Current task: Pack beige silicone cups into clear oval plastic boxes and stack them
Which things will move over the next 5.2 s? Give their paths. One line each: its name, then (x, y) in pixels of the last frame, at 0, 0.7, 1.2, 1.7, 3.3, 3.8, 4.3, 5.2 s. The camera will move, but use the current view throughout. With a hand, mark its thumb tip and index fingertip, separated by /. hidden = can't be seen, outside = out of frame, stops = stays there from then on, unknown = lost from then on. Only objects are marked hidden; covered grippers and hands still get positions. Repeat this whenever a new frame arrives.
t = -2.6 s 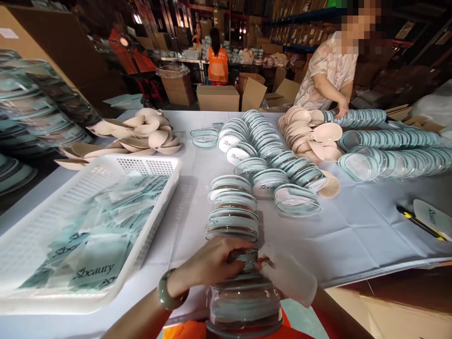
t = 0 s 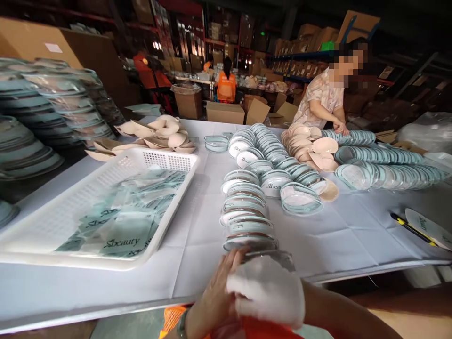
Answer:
stack of filled clear oval boxes: (247, 226) (249, 226) (176, 249) outside hidden hidden hidden hidden
clear oval box with teal rim: (301, 200) hidden hidden hidden hidden (295, 227) (290, 224) (250, 212)
clear oval box with teal rim: (275, 183) (275, 183) (275, 183) (275, 183) (275, 183) (275, 183) (293, 193) hidden
right hand: (240, 283)/(235, 277) (246, 172)/(248, 166) unknown

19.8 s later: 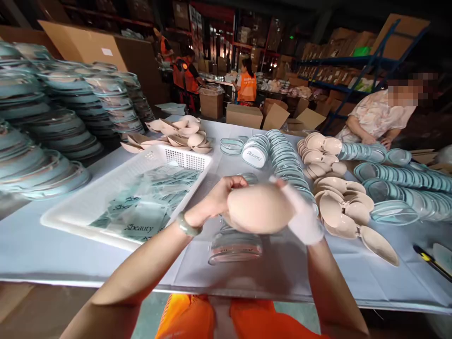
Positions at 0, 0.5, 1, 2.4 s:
beige silicone cups: (259, 208) (285, 210) (254, 221) hidden
left hand: (254, 201)/(249, 197) (241, 217)/(239, 196) (244, 227)/(240, 204) (242, 230)/(249, 218)
right hand: (279, 198)/(272, 179) (281, 210)/(280, 202) (264, 222)/(261, 225) (311, 228)/(306, 233)

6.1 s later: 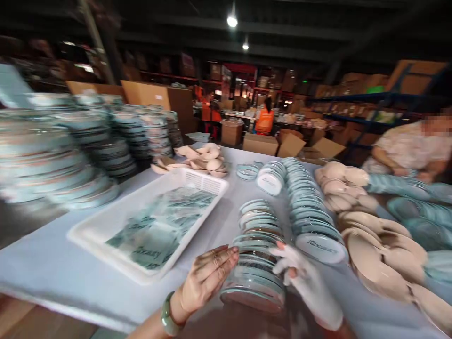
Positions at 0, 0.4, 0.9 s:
left hand: (227, 270)/(242, 259) (255, 273)/(253, 236) (256, 301)/(267, 270)
right hand: (284, 261)/(280, 241) (326, 258)/(328, 259) unknown

